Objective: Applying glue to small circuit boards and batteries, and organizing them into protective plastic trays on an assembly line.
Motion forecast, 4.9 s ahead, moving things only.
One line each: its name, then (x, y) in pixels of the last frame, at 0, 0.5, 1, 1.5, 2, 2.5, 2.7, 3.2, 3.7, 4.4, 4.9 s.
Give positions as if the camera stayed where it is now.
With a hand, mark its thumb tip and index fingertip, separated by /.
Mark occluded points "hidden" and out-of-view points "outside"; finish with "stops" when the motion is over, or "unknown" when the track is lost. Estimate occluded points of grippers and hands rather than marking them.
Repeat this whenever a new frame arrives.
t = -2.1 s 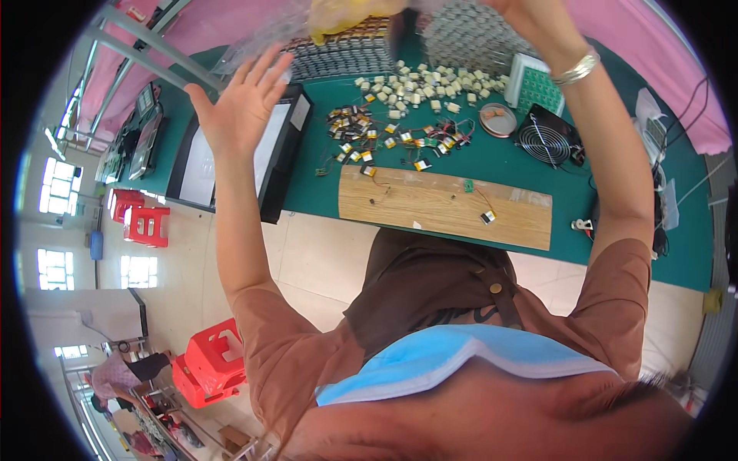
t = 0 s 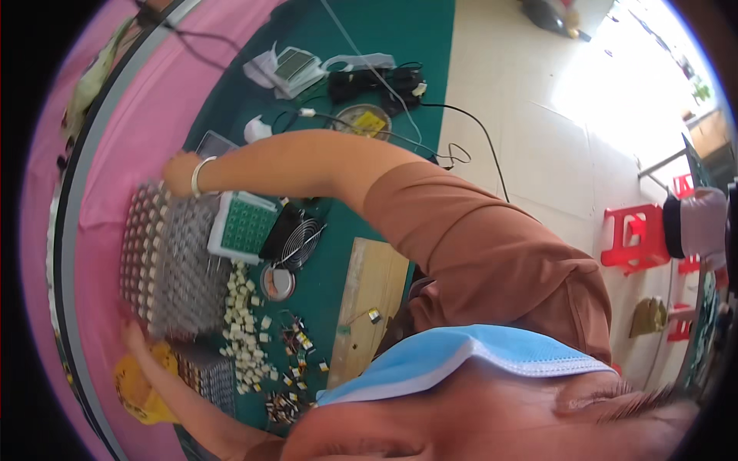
clear plastic blister tray: (148, 256) (149, 255) (136, 296) (152, 263) (154, 242) (152, 276) (162, 274) (205, 292) (256, 274) (323, 339) (310, 364)
left hand: (133, 313)/(128, 311) (124, 294)/(127, 290) (130, 319)/(134, 316) (134, 323)/(137, 320) (123, 301)/(125, 301) (122, 327)/(125, 328) (125, 324)/(130, 327) (133, 271)/(137, 276) (183, 235)/(186, 243) (231, 374)/(230, 374) (258, 415)/(257, 415)
right hand: (176, 192)/(176, 182) (164, 194)/(165, 184) (145, 190)/(148, 187) (150, 193)/(153, 189) (153, 176)/(150, 174) (159, 193)/(155, 190) (182, 183)/(174, 181) (224, 195)/(226, 189) (280, 218)/(277, 201) (399, 241)/(378, 215) (332, 268)/(312, 253)

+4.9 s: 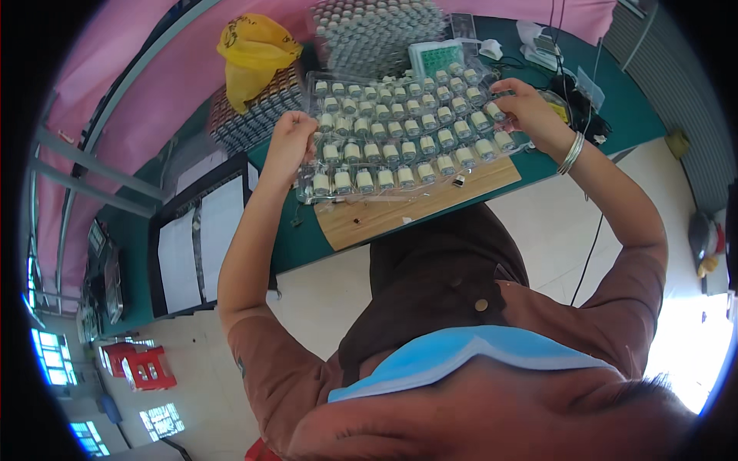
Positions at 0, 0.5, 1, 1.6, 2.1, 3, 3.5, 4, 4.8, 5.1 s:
clear plastic blister tray: (401, 133) (366, 160) (376, 144) (388, 136) (376, 123) (336, 92) (332, 93) (322, 78) (143, 197) (145, 199)
left hand: (313, 121)/(308, 122) (289, 167)/(286, 169) (302, 157)/(300, 158) (315, 148)/(317, 157) (305, 138)/(308, 142) (270, 134)/(281, 135) (255, 124)/(269, 130) (195, 110)/(218, 105) (148, 217)/(150, 212) (154, 207)/(151, 210)
right hand: (494, 103)/(488, 92) (436, 116)/(428, 107) (442, 98)/(434, 92) (448, 80)/(436, 79) (436, 68)/(429, 69) (396, 38)/(392, 49) (391, 24)/(377, 42) outside (283, 140)/(267, 125) (401, 160)/(391, 157)

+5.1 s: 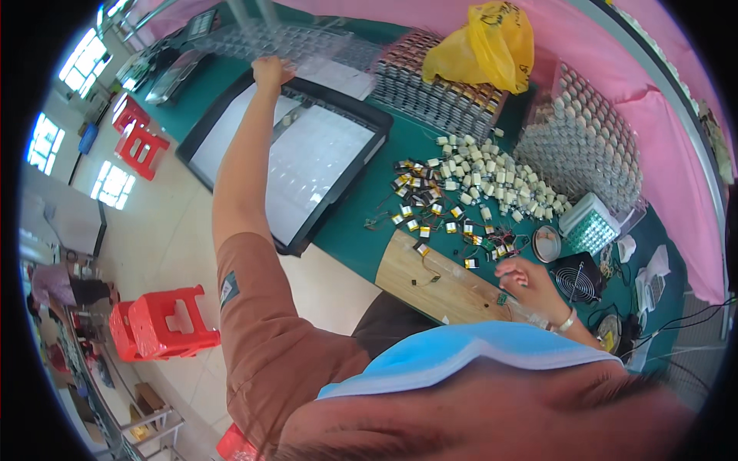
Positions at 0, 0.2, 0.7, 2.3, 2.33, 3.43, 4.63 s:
clear plastic blister tray: (277, 44) (300, 49) (319, 41) (359, 67) stops
left hand: (278, 59)/(273, 57) (313, 63)/(301, 64) (318, 61)/(305, 55) (456, 113)/(453, 104) (465, 123)/(462, 116) (494, 136)/(489, 128) (483, 143)/(484, 135)
right hand: (504, 282)/(500, 270) (522, 297)/(518, 286) (519, 287)/(518, 276) outside outside (496, 316)/(488, 314) (476, 336)/(472, 332)

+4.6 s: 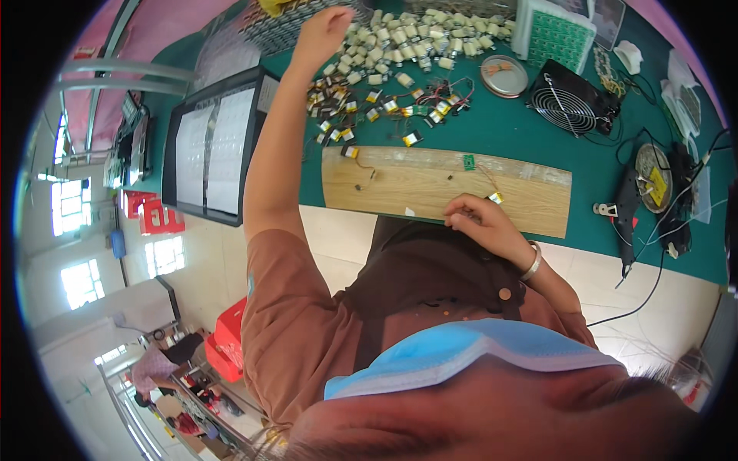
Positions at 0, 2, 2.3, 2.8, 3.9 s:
left hand: (351, 23)/(351, 16) (386, 170)/(387, 166) (419, 189)/(420, 185) (423, 189)/(424, 184) (639, 165)/(641, 155)
right hand: (452, 221)/(448, 217) (600, 257)/(599, 249) (619, 249)/(631, 240) (621, 253)/(632, 248) unknown

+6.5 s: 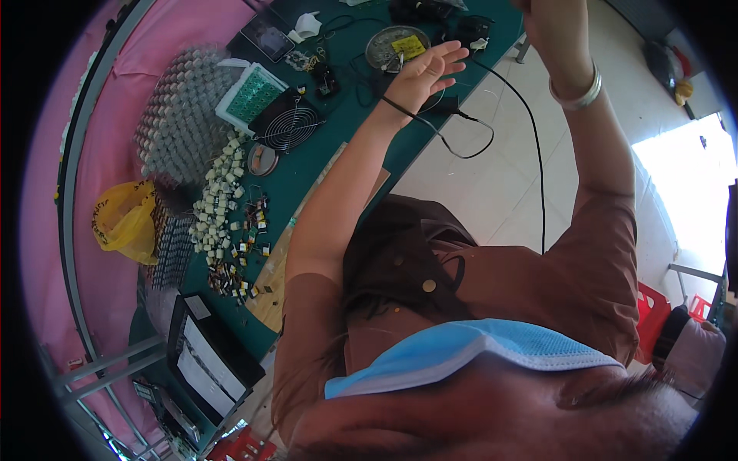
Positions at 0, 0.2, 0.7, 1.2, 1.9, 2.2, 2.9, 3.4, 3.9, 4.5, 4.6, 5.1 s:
black soldering gun with red trigger: (438, 106) (438, 106) (438, 106) (438, 106) (438, 106) (438, 106) (438, 106) (438, 106) (438, 106) (336, 145) (343, 154) (432, 99)
thin silver solder wire: (507, 52) (493, 39) outside outside outside (455, 49) (471, 162) (453, 47) outside stops
left hand: (434, 60)/(451, 49) (424, 39)/(443, 26) (461, 71)/(462, 87) (435, 66)/(445, 55) (440, 66)/(456, 60) (393, 82)/(414, 78) (448, 133)/(461, 112) (425, 187)/(429, 162) (289, 284)/(286, 274) (277, 300)/(273, 291) (272, 289)/(270, 279) (348, 100)/(346, 85)
right hand: outside (496, 87)/(486, 95) (483, 32)/(470, 29) unknown

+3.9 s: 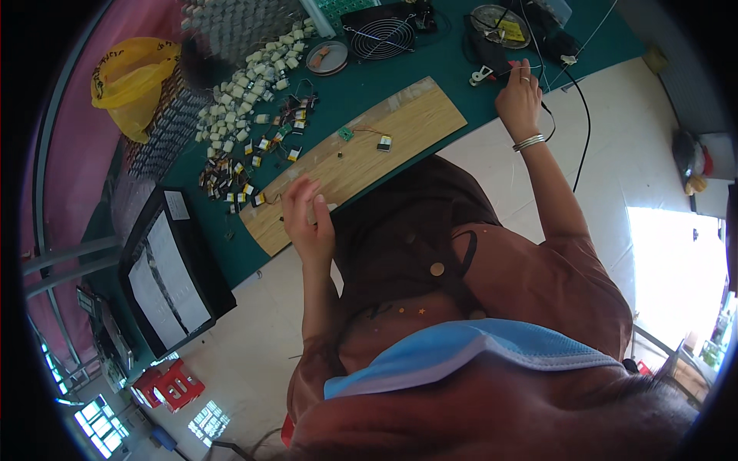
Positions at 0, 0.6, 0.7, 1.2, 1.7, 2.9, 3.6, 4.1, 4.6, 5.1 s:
black soldering gun with red trigger: (490, 55) (496, 58) (512, 68) (610, 89) (659, 88) (637, 61) (618, 55) (476, 80) (408, 93) (394, 86)
thin black looped cord: hidden (468, 46) (468, 46) (468, 46) (474, 48) outside outside hidden hidden hidden
left hand: (320, 196)/(321, 182) (298, 209)/(298, 197) (302, 192)/(304, 179) (442, 47)/(444, 35) (461, 34)/(459, 31) outside outside (358, 165)/(351, 157) (305, 171)/(301, 165) (251, 125)/(252, 119)
right hand: (510, 89)/(519, 63) (519, 84)/(515, 55) (533, 95)/(524, 66) (593, 121)/(572, 76) (632, 123)/(626, 85) (614, 115)/(605, 79) (594, 108)/(573, 72) (491, 118)/(454, 105) (442, 134)/(418, 123) (428, 131)/(411, 121)

